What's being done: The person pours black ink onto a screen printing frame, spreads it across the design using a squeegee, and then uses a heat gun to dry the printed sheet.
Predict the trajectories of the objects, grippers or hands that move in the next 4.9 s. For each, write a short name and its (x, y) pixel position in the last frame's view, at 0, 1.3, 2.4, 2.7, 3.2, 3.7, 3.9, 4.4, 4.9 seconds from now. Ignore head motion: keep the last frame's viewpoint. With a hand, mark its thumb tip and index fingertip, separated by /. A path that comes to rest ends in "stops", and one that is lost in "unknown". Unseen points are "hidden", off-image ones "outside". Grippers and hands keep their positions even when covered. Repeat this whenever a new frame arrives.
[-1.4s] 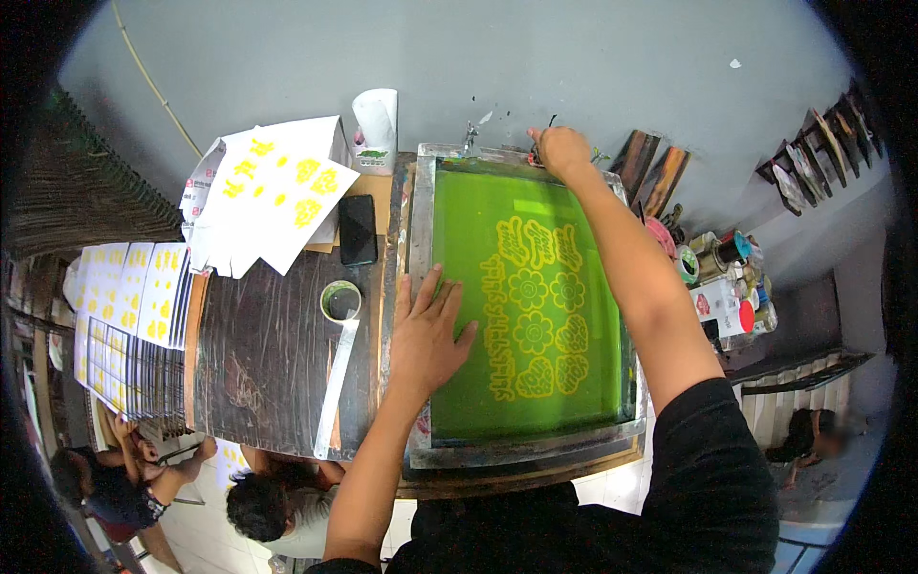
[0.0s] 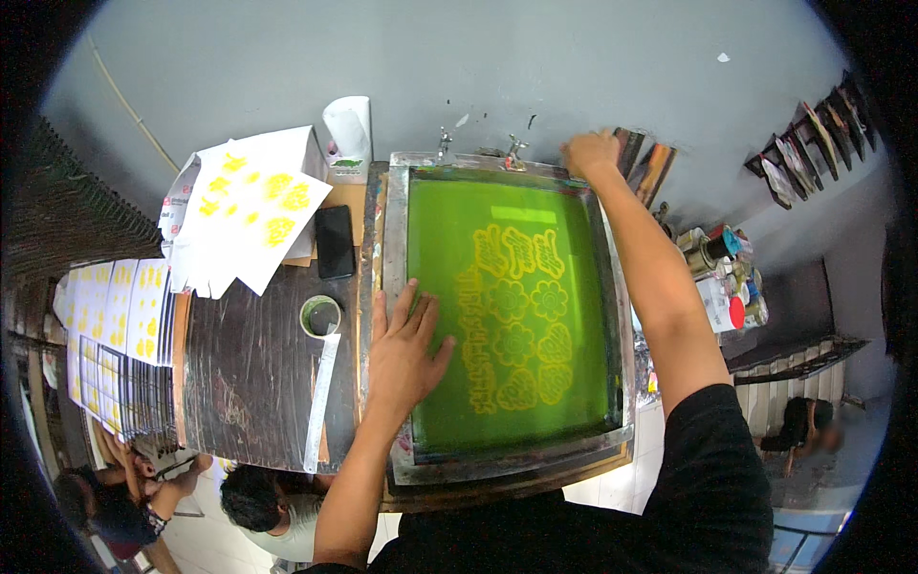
green screen printing frame: (508, 313) (508, 313) (525, 322) (661, 321) (622, 43) (570, 35) (553, 60) stops
long white paper strip: hidden hidden hidden hidden (583, 306) (583, 306) (579, 304) (613, 334) (615, 368)
left hand: (449, 339)/(434, 300) (458, 338)/(441, 299) (480, 479)/(480, 448) (583, 454)/(544, 406) unknown
right hand: (556, 138)/(573, 146) (446, 135)/(455, 133) (646, 395)/(635, 397) (623, 343)/(614, 345) (567, 258)/(564, 251) (579, 275)/(577, 257) (571, 269)/(567, 259) (632, 327)/(633, 319) (606, 334)/(606, 316)

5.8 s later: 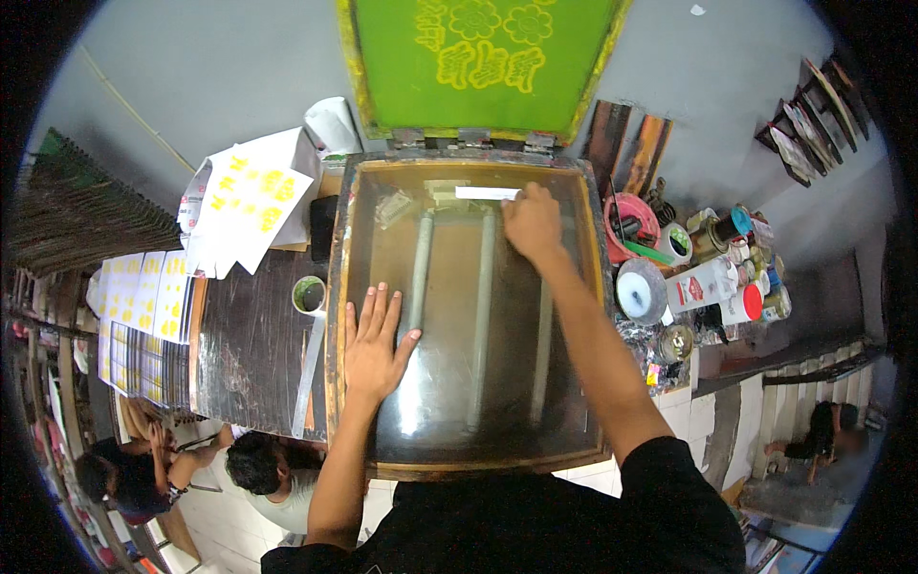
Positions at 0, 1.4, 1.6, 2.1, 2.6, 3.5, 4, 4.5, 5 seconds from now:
short white paper strip: (488, 192) (488, 171) stops
dark mug with blue lid: (733, 224) (733, 224) (733, 224) (733, 224) (731, 227) (772, 290) stops
left hand: (418, 332)/(396, 294) (412, 330)/(393, 296) (419, 339)/(396, 298) (448, 368)/(415, 332) (490, 371)/(462, 338) unknown
right hand: (504, 204)/(516, 196) (510, 208)/(526, 200) (494, 304)/(505, 282) (706, 321)/(703, 316) (736, 241)/(734, 239) (768, 304)/(762, 310) (764, 310)/(759, 315) (764, 313)/(763, 315) (760, 331)/(759, 332)

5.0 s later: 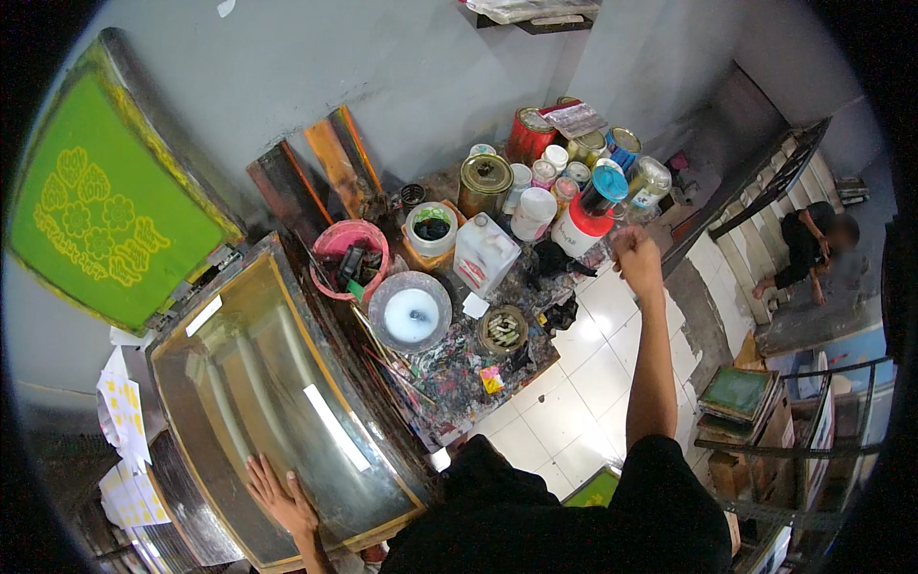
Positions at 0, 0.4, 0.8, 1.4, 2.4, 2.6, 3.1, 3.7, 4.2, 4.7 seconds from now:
dark mug with blue lid: (604, 189) (604, 189) (604, 189) (604, 189) (604, 189) (604, 189) (599, 188) (544, 103) stops
flat printed packet: (575, 119) (575, 119) (575, 119) (571, 97) outside hidden hidden hidden hidden hidden
right hand: (619, 238)/(620, 238) (655, 266)/(653, 265) (634, 165)/(644, 154) (570, 119)/(571, 106) outside (636, 21)/(629, 12) (605, 210)/(599, 222) (553, 112)/(551, 126) (549, 111)/(547, 118) (481, 209)/(468, 153)

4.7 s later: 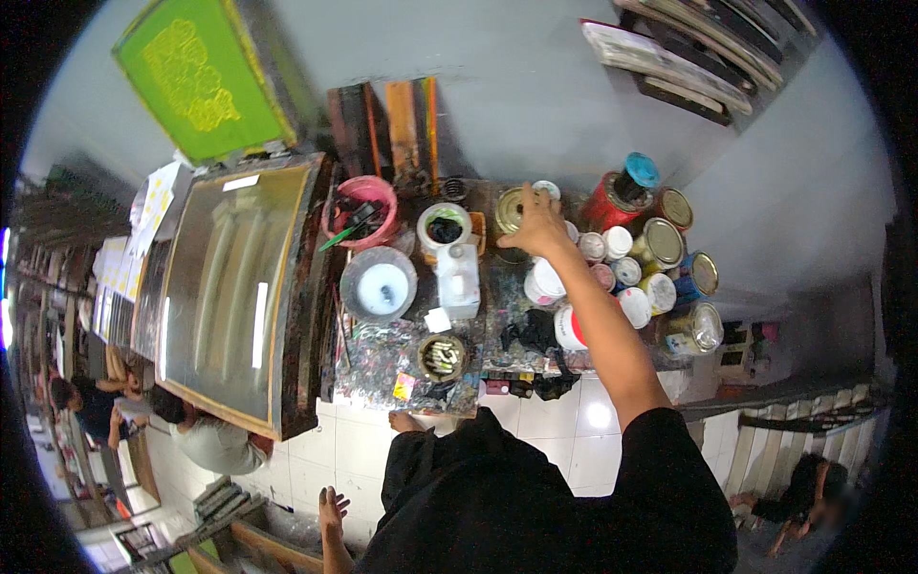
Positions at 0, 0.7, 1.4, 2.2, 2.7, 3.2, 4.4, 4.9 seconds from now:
gold metal ink can: (516, 221) (507, 205) (334, 356) (345, 352) (350, 355) (350, 355) (364, 356) (365, 359)
round gold can lid: (519, 210) (547, 170) (353, 351) (371, 349) (378, 353) stops
flat metal ink spatula: hidden hidden (319, 203) (319, 203) (350, 184) (254, 202) (349, 404) (354, 392)
left hand: (330, 486)/(322, 487) (324, 489)/(321, 493) (233, 438)/(238, 434) (217, 397)/(234, 399) (254, 417)/(271, 410) (215, 345)/(242, 338) (369, 364)/(390, 328) (364, 381)/(390, 332)
right hand: (505, 243)/(531, 184) (528, 221)/(576, 116) (346, 374)/(359, 326) (348, 365)/(383, 320) (349, 213)/(365, 201) (288, 245)/(299, 256) (351, 409)/(367, 406) (353, 392)/(369, 385)

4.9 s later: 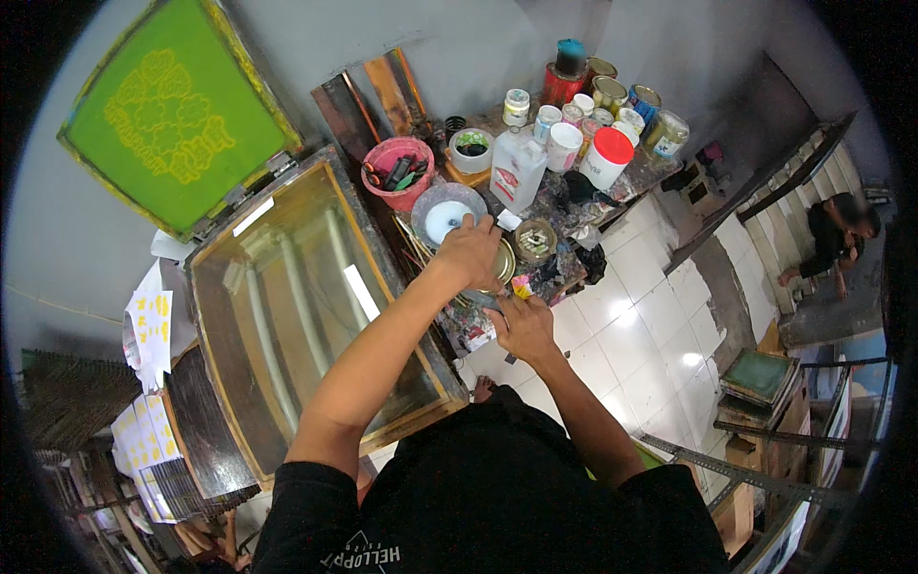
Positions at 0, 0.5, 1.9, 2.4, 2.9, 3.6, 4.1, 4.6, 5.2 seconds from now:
round gold can lid: (491, 261) (491, 261) (491, 261) (490, 256) (487, 251) (496, 224) (586, 206) (552, 206) (552, 206)
flat metal ink spatula: (495, 306) (495, 308) (563, 317) (562, 320) (517, 299) (552, 299) (618, 214) (594, 210) (603, 118)
left hand: (496, 290)/(489, 234) (502, 286)/(487, 232) (493, 292)/(493, 232) (499, 294)/(489, 225) (498, 282)/(488, 230) (453, 209)/(499, 202) (350, 302)/(379, 281) (319, 380)/(339, 370) (330, 385)/(345, 380)
right hand: (489, 314)/(499, 296) (486, 312)/(499, 305) (536, 297)/(554, 298) (539, 302)/(537, 305) (510, 279)/(504, 275) (536, 235)/(532, 246) (608, 216)/(604, 222) (577, 214)/(578, 219) (608, 131)/(612, 120)

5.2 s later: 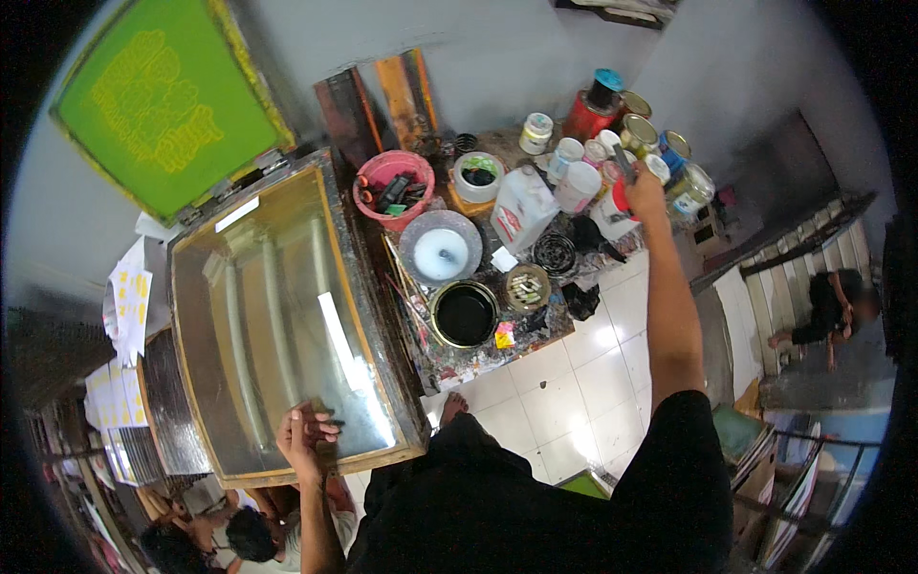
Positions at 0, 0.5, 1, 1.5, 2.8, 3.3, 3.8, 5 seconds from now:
green screen printing frame: (163, 98) (163, 98) (163, 98) (163, 98) (191, 84) (157, 126) (245, 325) (255, 327)
gold metal ink can: (465, 314) (465, 314) (465, 314) (465, 314) (465, 314) (465, 314) (467, 317) (443, 277)
flat metal ink spatula: (624, 165) (597, 151) (576, 154) (574, 159) stops
right hand: (627, 180)/(634, 168) (605, 164)/(599, 146) (572, 160)/(579, 155) (585, 155)/(591, 143) (513, 457)/(521, 450) (479, 373)/(525, 352) (446, 340)/(506, 309) (449, 325)/(497, 224)

